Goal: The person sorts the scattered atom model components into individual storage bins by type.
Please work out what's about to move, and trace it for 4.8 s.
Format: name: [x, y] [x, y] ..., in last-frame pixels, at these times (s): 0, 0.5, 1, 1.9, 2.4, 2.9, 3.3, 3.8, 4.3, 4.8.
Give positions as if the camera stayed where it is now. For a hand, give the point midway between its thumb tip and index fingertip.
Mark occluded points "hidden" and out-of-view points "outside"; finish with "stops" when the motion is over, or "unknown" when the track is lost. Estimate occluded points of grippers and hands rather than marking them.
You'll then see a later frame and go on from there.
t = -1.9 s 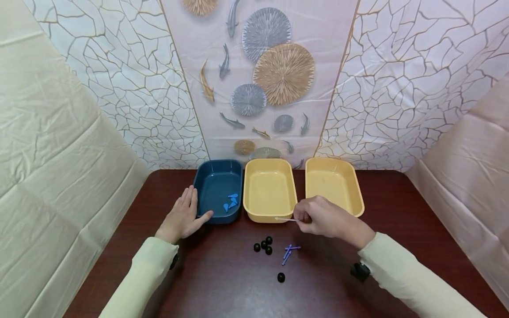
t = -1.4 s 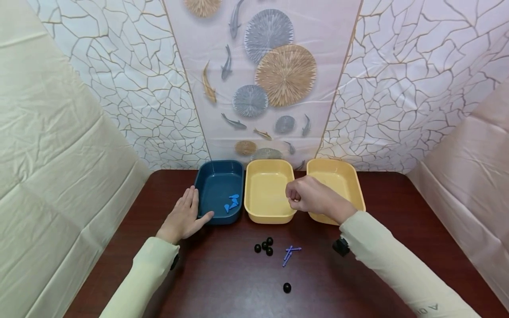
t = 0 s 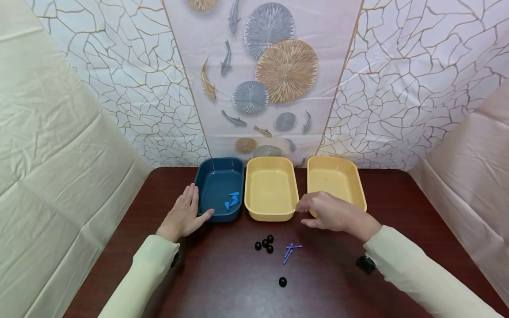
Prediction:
purple bond stick: [288, 250] [288, 250] [288, 250] [287, 249] [290, 242] [291, 225] [286, 212] [276, 198] [284, 203] [284, 203]
right hand: [303, 216] [301, 236] [296, 245] [298, 244] [301, 238] [302, 221] [298, 208] [287, 196] [287, 196] [301, 207]

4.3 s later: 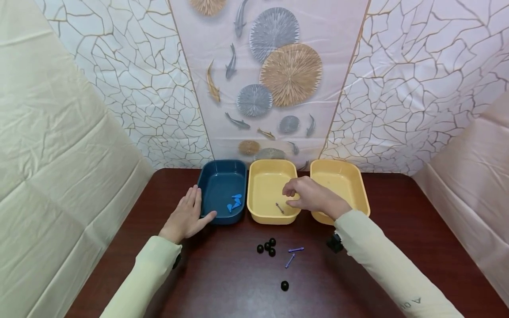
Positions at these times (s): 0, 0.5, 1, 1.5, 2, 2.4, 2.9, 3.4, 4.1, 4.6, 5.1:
purple bond stick: [296, 250] [296, 250] [296, 250] [296, 250] [296, 249] [297, 248] [297, 240] [291, 226] [280, 204] stops
right hand: [290, 199] [304, 210] [307, 230] [307, 245] [306, 250] [308, 249] [308, 241] [302, 226] [291, 206] [285, 200] [291, 205]

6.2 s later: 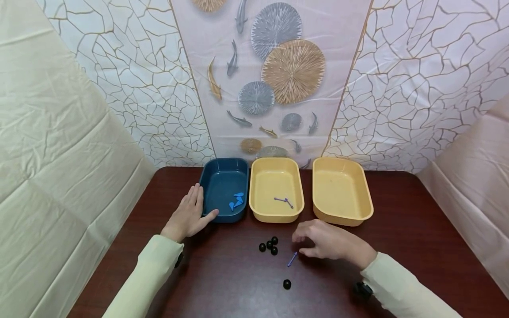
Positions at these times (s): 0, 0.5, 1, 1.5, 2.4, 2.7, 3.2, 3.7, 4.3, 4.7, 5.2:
purple bond stick: [293, 259] [293, 259] [293, 259] [297, 244] [290, 205] [284, 201] [267, 214] stops
right hand: [301, 245] [300, 255] [302, 255] [306, 241] [296, 203] [290, 199] [286, 196] [290, 205] [294, 232] [294, 256] [293, 280]

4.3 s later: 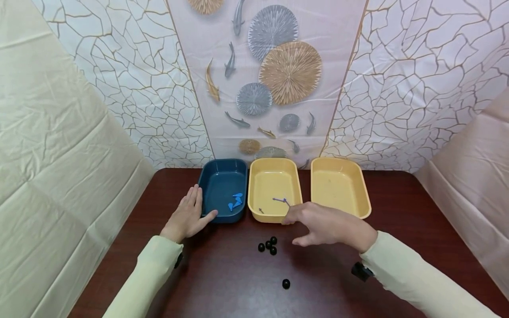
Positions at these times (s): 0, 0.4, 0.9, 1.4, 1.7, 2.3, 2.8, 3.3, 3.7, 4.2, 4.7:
black atom ball: [285, 284] [285, 284] [285, 284] [286, 285] [286, 276] [296, 251] [311, 222] [327, 198] [331, 192] [327, 198] [316, 194]
right hand: [292, 232] [292, 256] [292, 279] [289, 285] [291, 276] [301, 252] [315, 223] [330, 200] [335, 194] [330, 199] [326, 188]

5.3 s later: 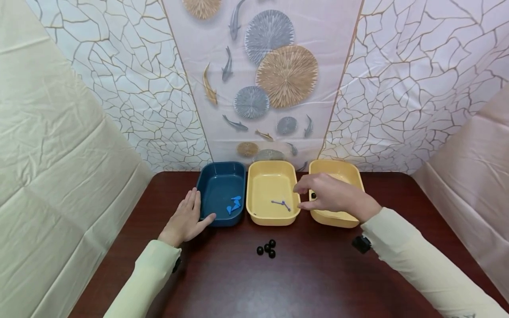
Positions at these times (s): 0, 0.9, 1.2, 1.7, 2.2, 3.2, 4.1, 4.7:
black atom ball: [272, 243] [272, 243] [272, 243] [273, 244] [280, 241] [315, 194] [321, 199] [314, 200]
right hand: [301, 199] [275, 238] [275, 244] [277, 245] [285, 242] [319, 196] [325, 200] [327, 190]

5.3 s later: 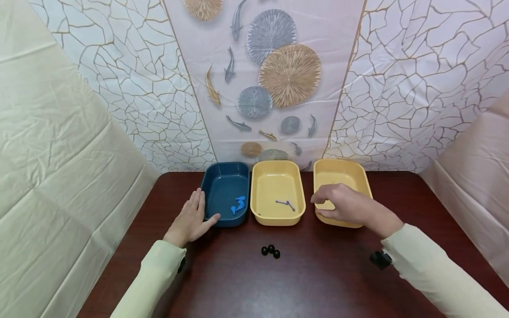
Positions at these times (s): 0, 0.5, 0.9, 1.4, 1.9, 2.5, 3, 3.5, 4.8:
black atom ball: [277, 254] [277, 254] [277, 254] [277, 254] [277, 258] [283, 251] [296, 230] [317, 208] [320, 206]
right hand: [319, 207] [304, 231] [294, 243] [284, 253] [282, 258] [288, 252] [300, 230] [321, 208] [328, 199]

